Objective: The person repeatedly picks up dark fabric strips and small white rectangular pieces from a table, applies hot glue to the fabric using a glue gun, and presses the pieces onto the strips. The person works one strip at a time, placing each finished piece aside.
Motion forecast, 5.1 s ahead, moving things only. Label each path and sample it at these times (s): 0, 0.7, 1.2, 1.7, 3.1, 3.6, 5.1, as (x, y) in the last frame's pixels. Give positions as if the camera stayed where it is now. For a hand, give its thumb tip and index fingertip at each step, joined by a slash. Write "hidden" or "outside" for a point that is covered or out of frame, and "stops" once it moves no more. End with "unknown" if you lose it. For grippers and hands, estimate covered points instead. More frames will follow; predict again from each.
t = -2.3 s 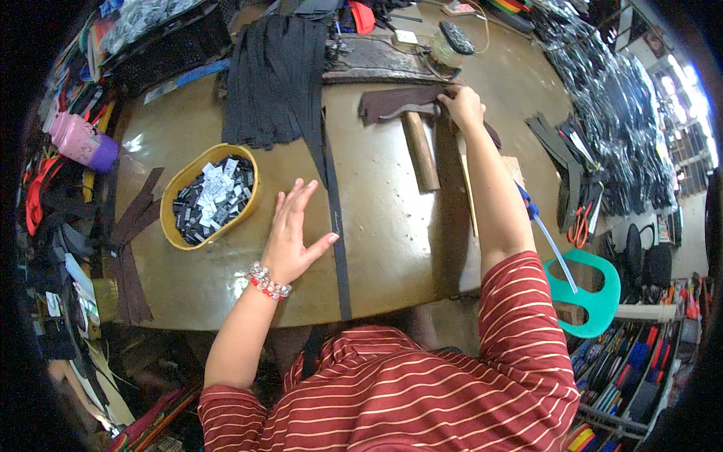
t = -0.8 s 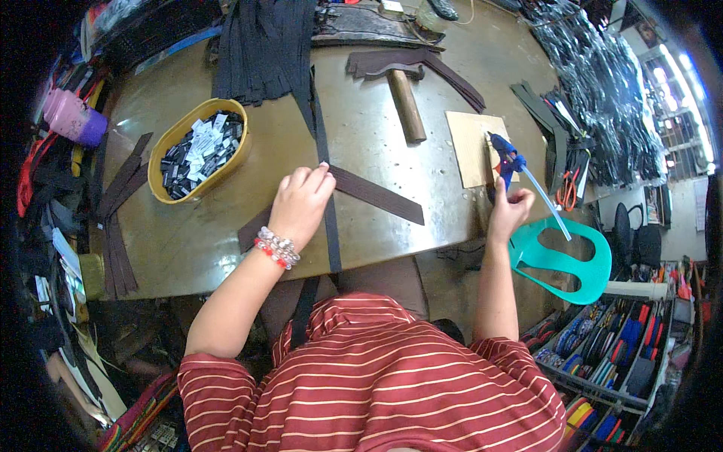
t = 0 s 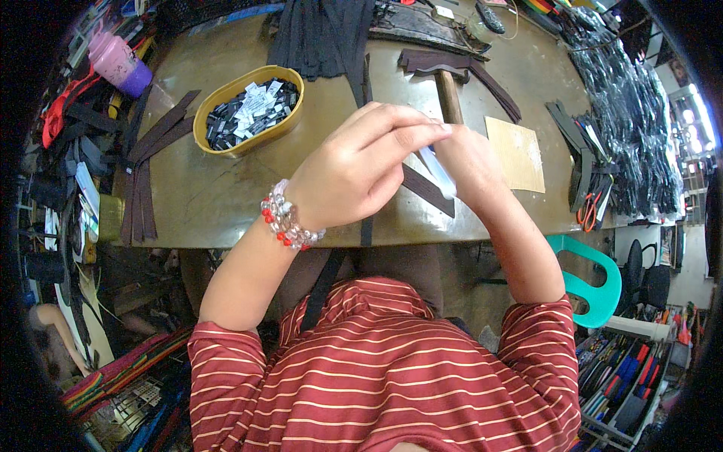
blue hot glue gun: (429, 156) (418, 158) (455, 124) (536, 173) stops
wooden-handled hammer: (448, 95) (448, 95) (448, 95) (448, 95) (448, 95) (448, 95) (423, 169)
narrow black fabric strip: (367, 226) (367, 226) (367, 226) (367, 226) (365, 171) (366, 148) (404, 140)
small black-and-white label: hidden hidden hidden hidden (375, 162) (371, 164) (404, 185)
left hand: (414, 153)/(440, 132) (356, 168)/(359, 157) (355, 171)/(359, 161) (226, 113)/(230, 108) (361, 235)/(368, 217) (366, 139)/(354, 139) (411, 247)/(417, 206)
right hand: (417, 144)/(434, 143) (411, 174)/(427, 160) (466, 147)/(469, 135) (516, 196)/(538, 192) (391, 173)/(384, 160) (386, 190)/(375, 171) (428, 193)/(431, 158)

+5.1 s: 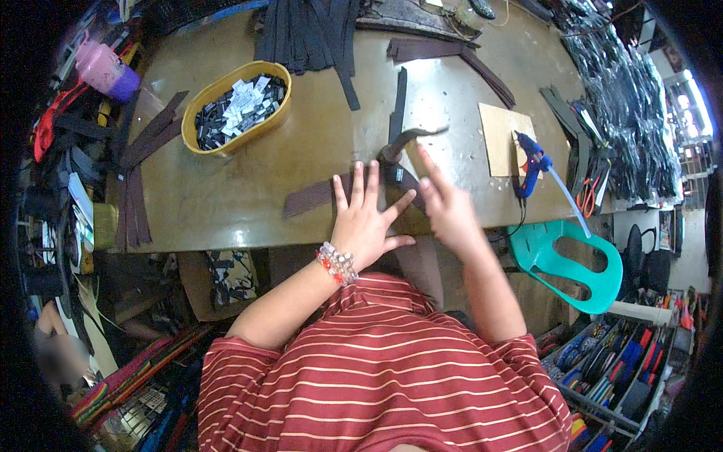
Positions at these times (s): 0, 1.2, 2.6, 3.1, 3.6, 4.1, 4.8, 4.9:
blue hot glue gun: (533, 162) (533, 162) (533, 162) (533, 162) (533, 162) (533, 162) (424, 150) (422, 150)
wooden-handled hammer: (417, 158) (470, 113) stops
brown V-shaped fabric strap: (391, 173) (369, 157) stops
narrow black fabric strip: (396, 130) (371, 155) (371, 170) stops
small black-and-white label: hidden hidden (221, 80) (357, 151) (392, 160) (345, 141) stops
left hand: (409, 239)/(413, 196) (355, 148)/(362, 139) (233, 91)/(227, 81) (337, 145)/(345, 130) (372, 159)/(374, 145) (329, 142)/(334, 139) (333, 145)/(338, 144) (335, 146)/(340, 144)
right hand: (424, 183)/(426, 147) (403, 185)/(398, 168) (385, 155)/(383, 136) (372, 150)/(372, 145) (394, 170)/(389, 159) (534, 179)/(544, 191) (414, 171)/(431, 157) (414, 167)/(432, 153)

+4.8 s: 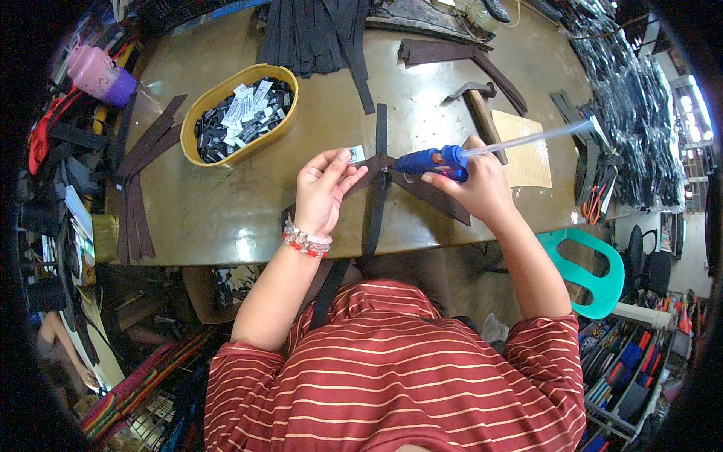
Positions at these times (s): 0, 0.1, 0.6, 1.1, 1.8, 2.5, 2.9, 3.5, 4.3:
blue hot glue gun: (437, 162) (435, 162) (543, 149) (544, 171) stops
wooden-handled hammer: (481, 116) (481, 116) (481, 116) (481, 116) (481, 116) (481, 116) (475, 109) (427, 179) (481, 132)
brown V-shaped fabric strap: (381, 164) (381, 164) (381, 164) (381, 164) (381, 164) (383, 166) (386, 179) (384, 180) (120, 165)
narrow black fabric strip: (380, 184) (380, 184) (380, 184) (380, 184) (380, 184) (395, 139) (379, 141) (389, 136) (119, 137)
small black-and-white label: (356, 154) (357, 154) (358, 160) (413, 187) (377, 164) hidden hidden (374, 182) (124, 152)
left hand: (342, 155)/(347, 153) (344, 155)/(349, 153) (342, 160)/(349, 157) (398, 190)/(400, 188) (369, 166)/(358, 166) (362, 190)/(374, 176) (369, 194)/(390, 177) (404, 253)/(402, 203) (113, 177)/(121, 170)
right hand: (426, 183)/(443, 168) (426, 179)/(444, 163) (520, 152)/(527, 152) (407, 203)/(407, 197) (397, 178)/(388, 163) (389, 146)/(392, 140) (466, 104)/(470, 79) (419, 208)/(416, 171) (484, 142)/(492, 122)

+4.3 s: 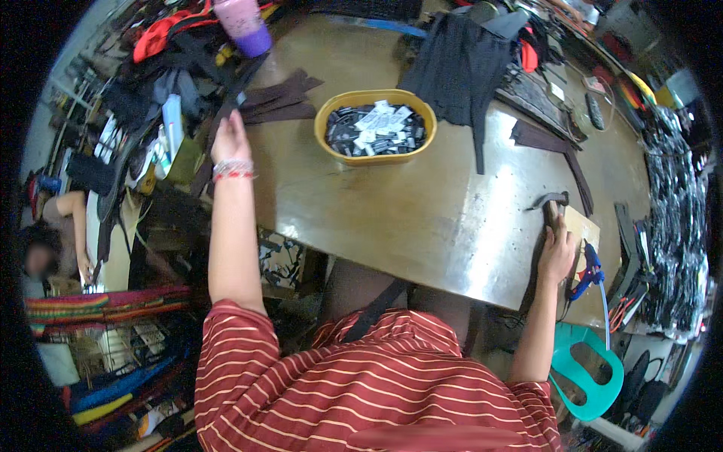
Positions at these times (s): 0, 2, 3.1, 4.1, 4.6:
blue hot glue gun: (591, 269) (591, 269) (591, 269) (590, 219) (510, 214)
narrow black fabric strip: (241, 82) (256, 78) stops
right hand: (550, 230)/(562, 214) (487, 150)/(492, 140) (438, 291)/(438, 277) (584, 238)/(596, 243) (494, 226)/(513, 219)

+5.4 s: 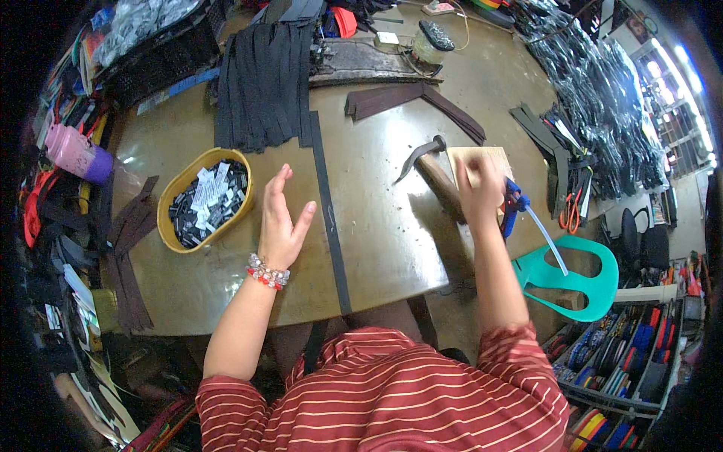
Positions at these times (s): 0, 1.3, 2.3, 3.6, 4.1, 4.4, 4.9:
blue hot glue gun: (514, 203) (514, 203) (497, 158) (368, 205) (515, 191) (514, 203) (514, 203)
brown V-shaped fabric strap: (423, 90) (330, 221) stops
left hand: (312, 206)/(283, 168) (315, 224)/(309, 218) outside (320, 234)/(321, 222) (261, 208)/(266, 198) (174, 196)/(172, 192) (172, 195)/(168, 194)
right hand: (457, 163)/(470, 170) (349, 214)/(345, 206) (494, 169)/(511, 164) (364, 218)/(389, 201) (502, 192)/(515, 191) (441, 243)/(457, 226) (398, 245)/(398, 232)

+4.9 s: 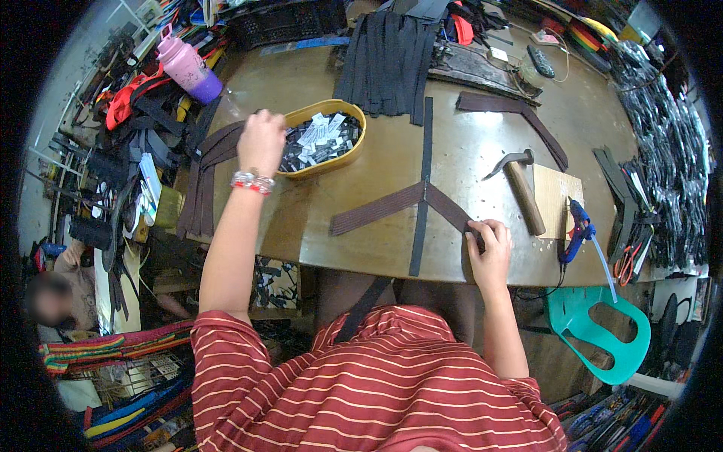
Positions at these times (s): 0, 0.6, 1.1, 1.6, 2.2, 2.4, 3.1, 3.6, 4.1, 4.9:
wooden-handled hammer: (522, 191) (522, 191) (522, 191) (522, 191) (522, 191) (522, 191) (522, 191) (522, 191) (465, 231) (526, 199)
brown V-shaped fabric strap: (425, 191) (425, 191) (425, 191) (422, 190) (423, 192) (425, 191) (425, 191) (418, 196) (446, 218) (424, 176)
narrow black fabric strip: (425, 188) (425, 188) (425, 188) (425, 188) (425, 189) (425, 188) (428, 168) (419, 163) (469, 180) (448, 149)
small black-and-white label: hidden hidden (338, 143) (416, 192) (418, 193) (418, 193) (418, 194) (412, 195) hidden hidden
left hand: (279, 129)/(275, 127) (287, 130)/(285, 130) (332, 137)/(338, 138) (412, 187)/(407, 182) (418, 274)/(423, 256) (416, 238)/(421, 229) (399, 211)/(416, 201) (405, 229)/(420, 203) (442, 286)/(458, 240) (384, 174)/(394, 186)
right hand: (470, 237)/(474, 225) (479, 243)/(482, 222) outside (454, 213)/(452, 207) (445, 222)/(443, 207) (430, 235)/(424, 222) (427, 178)/(436, 179) (476, 177)/(472, 158) (475, 251)/(479, 216) (523, 215)/(528, 189)

